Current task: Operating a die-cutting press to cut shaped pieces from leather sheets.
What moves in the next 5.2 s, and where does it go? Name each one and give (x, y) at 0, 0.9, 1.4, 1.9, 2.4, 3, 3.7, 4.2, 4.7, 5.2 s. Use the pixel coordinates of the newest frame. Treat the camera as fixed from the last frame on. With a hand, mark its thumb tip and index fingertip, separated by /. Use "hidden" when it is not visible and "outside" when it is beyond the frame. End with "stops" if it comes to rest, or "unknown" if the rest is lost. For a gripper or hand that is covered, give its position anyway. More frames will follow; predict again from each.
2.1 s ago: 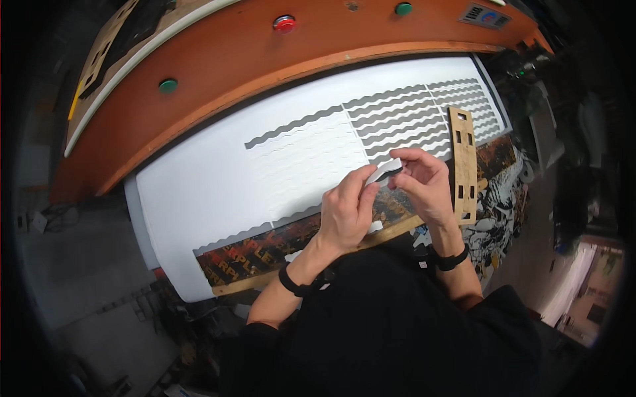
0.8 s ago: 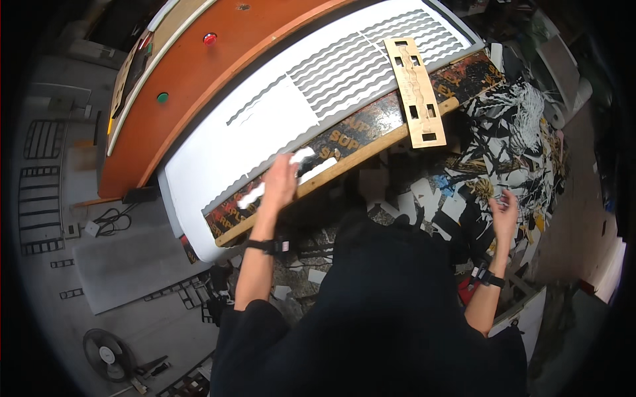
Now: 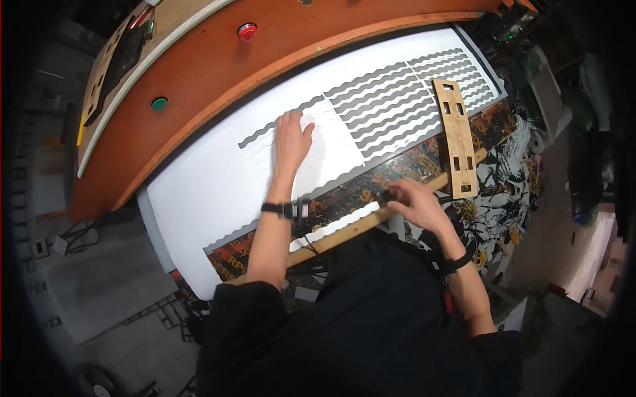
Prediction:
white wavy leather strip: (274, 134) (274, 134) (274, 134) (312, 103) (320, 104) (263, 96) (332, 179) (421, 209) (464, 228) (451, 217)
dark grey wavy scrap strip: hidden hidden hidden hidden hidden hidden (344, 170) (413, 195) (455, 212) (446, 219)
left hand: (311, 123)/(301, 114) (329, 118)/(318, 100) (327, 111)/(320, 96) (307, 106)/(306, 107) (327, 113)/(316, 100) (270, 89)/(276, 91) (331, 177)/(341, 161) (397, 209)/(416, 174) (452, 226)/(455, 203) (440, 205)/(439, 211)
right hand: (392, 204)/(392, 184) (333, 123)/(337, 106) (331, 119)/(340, 97) (331, 119)/(335, 105) (330, 127)/(336, 109) (324, 127)/(330, 108) (344, 175)/(344, 180) (417, 203)/(413, 203) (464, 216)/(461, 213) (457, 222)/(453, 219)

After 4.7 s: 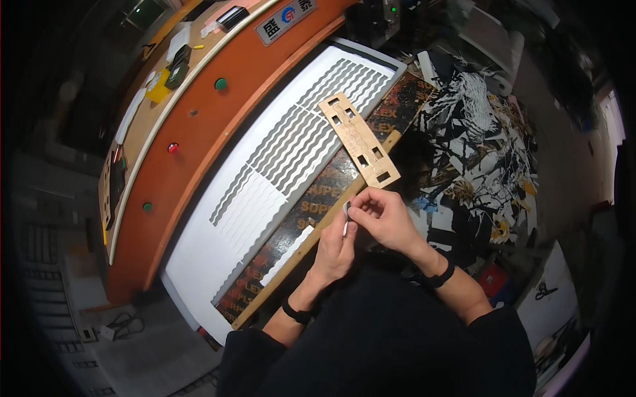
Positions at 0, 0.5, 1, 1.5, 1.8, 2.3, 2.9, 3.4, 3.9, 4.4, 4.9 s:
white wavy leather strip: (346, 220) (326, 216) (251, 257) (301, 231) (292, 242) (295, 242) (303, 257) (302, 257) (294, 261) stops
dark grey wavy scrap strip: (348, 209) (342, 220) (430, 207) hidden hidden hidden hidden hidden hidden hidden hidden
left hand: (353, 223)/(353, 202) (329, 210)/(341, 214) (246, 233)/(241, 240) (312, 223)/(301, 220) (329, 225)/(321, 216) (328, 221)/(322, 214) (297, 276)/(286, 270) (296, 274)/(288, 269) (255, 210)/(248, 205) (264, 198)/(255, 194) (264, 201)/(250, 188)
right hand: (350, 210)/(352, 209) (346, 217)/(347, 217) (464, 172)/(465, 175) (311, 235)/(305, 216) (320, 229)/(310, 215) (327, 217)/(326, 211) (330, 229)/(327, 224) (328, 243)/(321, 232) (299, 220)/(299, 208) (276, 207)/(275, 201) (264, 196)/(255, 189)

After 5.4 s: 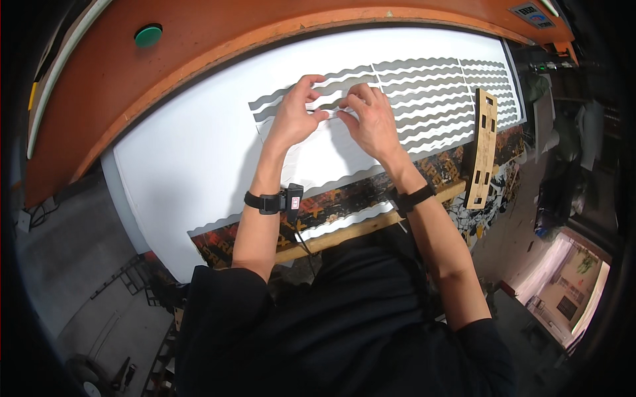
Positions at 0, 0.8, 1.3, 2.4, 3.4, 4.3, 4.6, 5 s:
bundle of white wavy leather strips: (333, 113) (337, 181) (331, 125) (325, 134) (333, 179) (326, 147) (324, 144) (344, 204)
left hand: (327, 117)/(323, 83) (327, 125)/(318, 109) (321, 109)/(321, 98) (304, 116)/(306, 112) (323, 135)/(316, 126) (315, 127)/(317, 113) (316, 124)/(320, 116) (328, 150)/(323, 134)
right hand: (342, 115)/(342, 105) (355, 181)/(347, 177) (339, 134)/(335, 118) (337, 135)/(336, 129) (348, 185)/(341, 184) (343, 155)/(332, 144) (337, 150)/(327, 137) (356, 206)/(345, 195)

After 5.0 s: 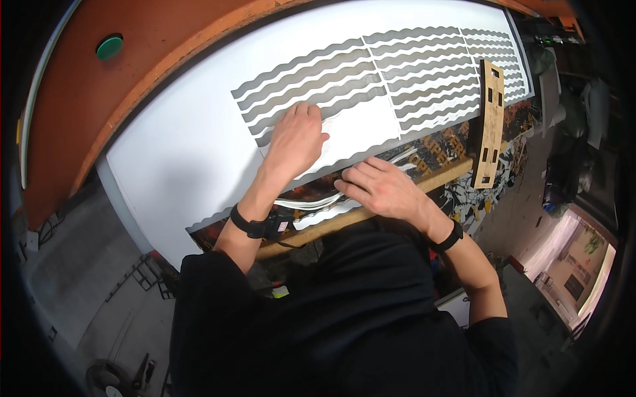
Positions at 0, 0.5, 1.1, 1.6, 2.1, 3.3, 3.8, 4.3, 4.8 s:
bundle of white wavy leather strips: (343, 194) (328, 152) (334, 153) (339, 203) (333, 161) (346, 204) (341, 178) (340, 169) (351, 197)
left hand: (323, 136)/(317, 120) (321, 126)/(320, 118) (311, 125)/(313, 109) (323, 149)/(320, 129) (321, 147)/(318, 136) (326, 163)/(323, 143) (325, 160)/(321, 149) (324, 153)/(321, 142) (328, 156)/(320, 138)
right hand: (356, 195)/(343, 184) (341, 162)/(332, 153) (345, 165)/(333, 155) (343, 211)/(322, 194) (341, 168)/(330, 158) (352, 209)/(333, 198) (348, 183)/(340, 172) (347, 178)/(340, 165) (354, 203)/(342, 192)

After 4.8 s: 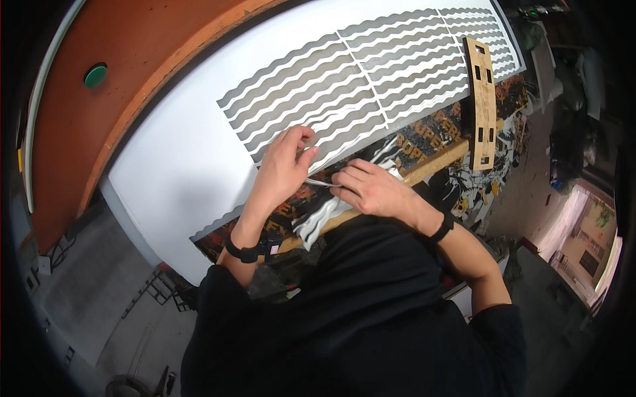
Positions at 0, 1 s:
bundle of white wavy leather strips: (346, 193) (340, 116)
left hand: (319, 153)/(310, 136) (301, 133)/(302, 116)
right hand: (350, 198)/(337, 188) (383, 126)/(380, 103)

